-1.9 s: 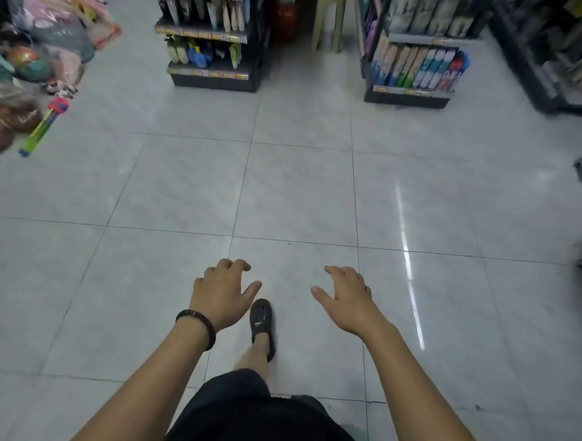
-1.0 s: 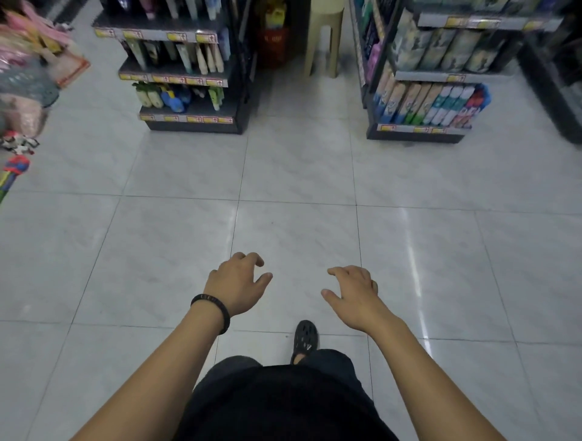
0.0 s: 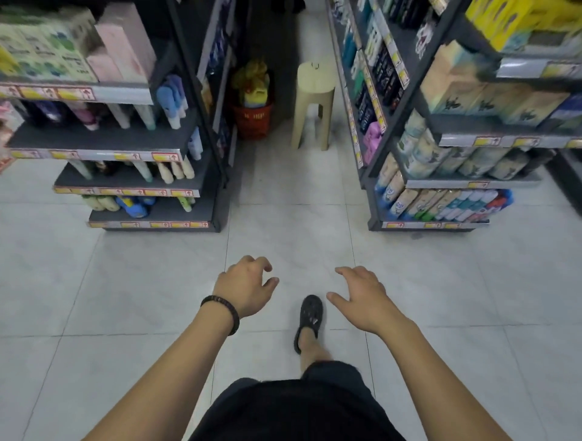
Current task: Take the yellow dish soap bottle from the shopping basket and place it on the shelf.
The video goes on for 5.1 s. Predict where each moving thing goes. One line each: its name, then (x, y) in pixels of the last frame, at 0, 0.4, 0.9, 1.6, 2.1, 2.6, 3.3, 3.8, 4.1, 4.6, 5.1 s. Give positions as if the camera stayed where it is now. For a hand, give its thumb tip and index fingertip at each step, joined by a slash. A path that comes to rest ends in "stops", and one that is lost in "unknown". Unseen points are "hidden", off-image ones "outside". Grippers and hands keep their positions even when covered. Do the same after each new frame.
left hand: (276, 277)/(268, 269) (291, 155)/(283, 154) (276, 83)/(271, 86) (277, 22)/(272, 26) (265, 2)/(261, 7) outside (243, 0)/(238, 8) (254, 33)/(249, 40) unknown
right hand: (330, 291)/(338, 266) (334, 170)/(341, 159) (317, 92)/(322, 87) (315, 30)/(319, 30) (297, 6)/(299, 8) outside outside/(251, 5) (254, 31)/(249, 36) unknown

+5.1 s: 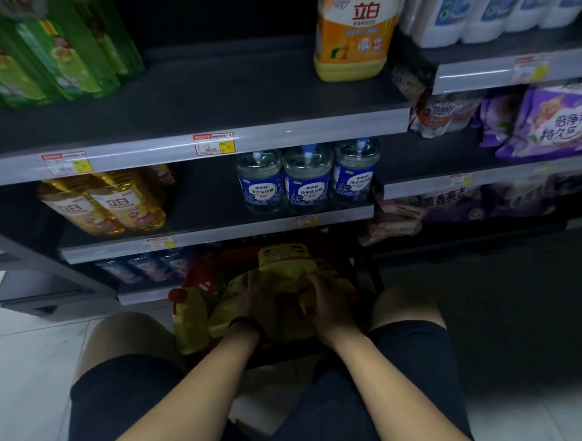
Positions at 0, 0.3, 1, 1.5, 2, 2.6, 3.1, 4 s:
yellow dish soap jug with yellow label: (286, 270) (284, 268) (221, 213) (81, 23) hidden outside outside hidden
left hand: (287, 302)/(273, 276) (269, 275)/(268, 264) (150, 123)/(149, 154) outside unknown
right hand: (307, 304)/(308, 273) (299, 282)/(310, 251) (230, 220)/(241, 169) outside unknown

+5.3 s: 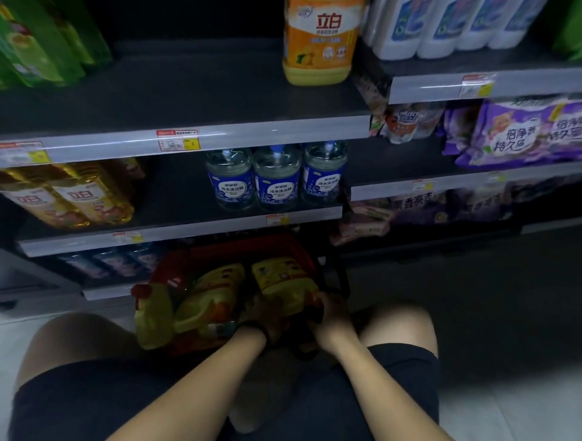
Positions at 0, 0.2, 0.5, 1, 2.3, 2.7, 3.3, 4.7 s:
yellow dish soap jug with yellow label: (285, 284) (280, 284) (282, 293) (236, 273) hidden hidden outside outside
left hand: (295, 318)/(281, 296) (284, 302)/(274, 282) (265, 299)/(264, 275) (217, 242)/(215, 245) unknown
right hand: (310, 316)/(313, 291) (303, 312)/(307, 281) (286, 300)/(305, 264) (267, 288)/(274, 240) unknown

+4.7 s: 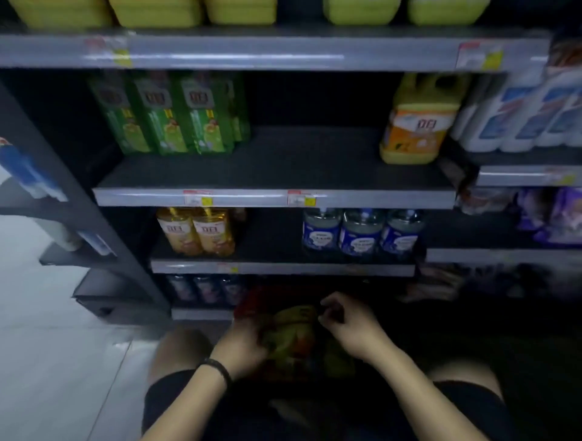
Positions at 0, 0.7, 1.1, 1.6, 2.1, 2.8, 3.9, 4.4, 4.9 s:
yellow dish soap jug with yellow label: (291, 335) (293, 332) (303, 336) (306, 315) (313, 223) outside outside outside outside
left hand: (273, 344)/(275, 329) (296, 352)/(285, 328) (294, 350)/(297, 331) (302, 292)/(294, 288) (288, 150)/(279, 143) outside outside outside (248, 291)/(248, 298)
right hand: (320, 317)/(320, 305) (317, 364)/(324, 347) (320, 362)/(326, 344) (317, 336)/(327, 303) (336, 236)/(336, 211) outside outside outside (314, 246)/(306, 242)

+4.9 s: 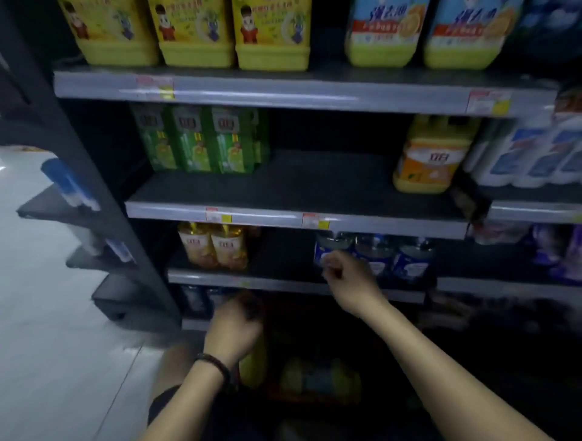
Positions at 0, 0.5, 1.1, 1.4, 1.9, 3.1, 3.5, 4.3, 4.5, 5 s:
yellow dish soap jug with blue label: (253, 362) (253, 362) (257, 340) (271, 331) (317, 297) (397, 37) (384, 32) (385, 26) (384, 34) (384, 34)
left hand: (262, 308)/(261, 314) (261, 372)/(249, 368) (257, 345)/(251, 354) (259, 327)/(256, 335) (306, 261)/(296, 263) outside outside (381, 23)/(372, 4) (377, 72)/(362, 65) (324, 333)/(318, 331)
right hand: (327, 268)/(319, 264) (319, 381)/(318, 378) (323, 380)/(324, 375) (326, 370)/(330, 366) (341, 312)/(346, 279) (444, 6)/outside (420, 7)/outside (434, 30)/(449, 7) (426, 71)/(432, 55) (357, 302)/(357, 293)

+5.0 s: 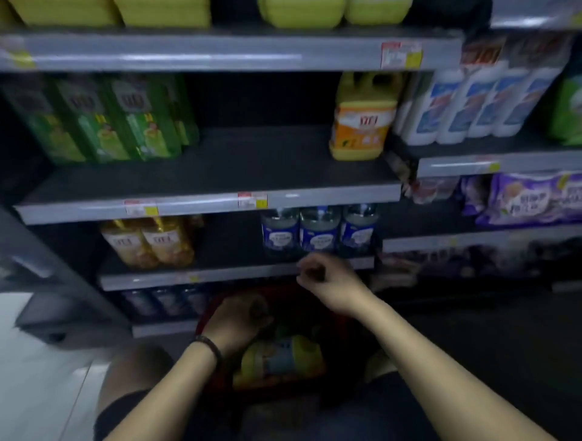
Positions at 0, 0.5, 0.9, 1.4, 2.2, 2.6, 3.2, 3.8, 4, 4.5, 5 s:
yellow dish soap jug with blue label: (280, 358) (281, 359) (277, 361) (279, 353) (285, 276) (348, 148) outside outside outside outside outside
left hand: (272, 315)/(265, 315) (312, 376)/(304, 341) (320, 366)/(308, 348) (264, 358)/(262, 341) (267, 233)/(255, 236) (327, 181)/(309, 124) outside outside outside outside (291, 175)/(293, 174)
right hand: (298, 278)/(299, 269) (328, 363)/(328, 358) (322, 371)/(320, 357) (306, 354)/(311, 343) (304, 297)/(310, 265) (373, 168)/(372, 151) outside outside outside outside (333, 153)/(338, 147)

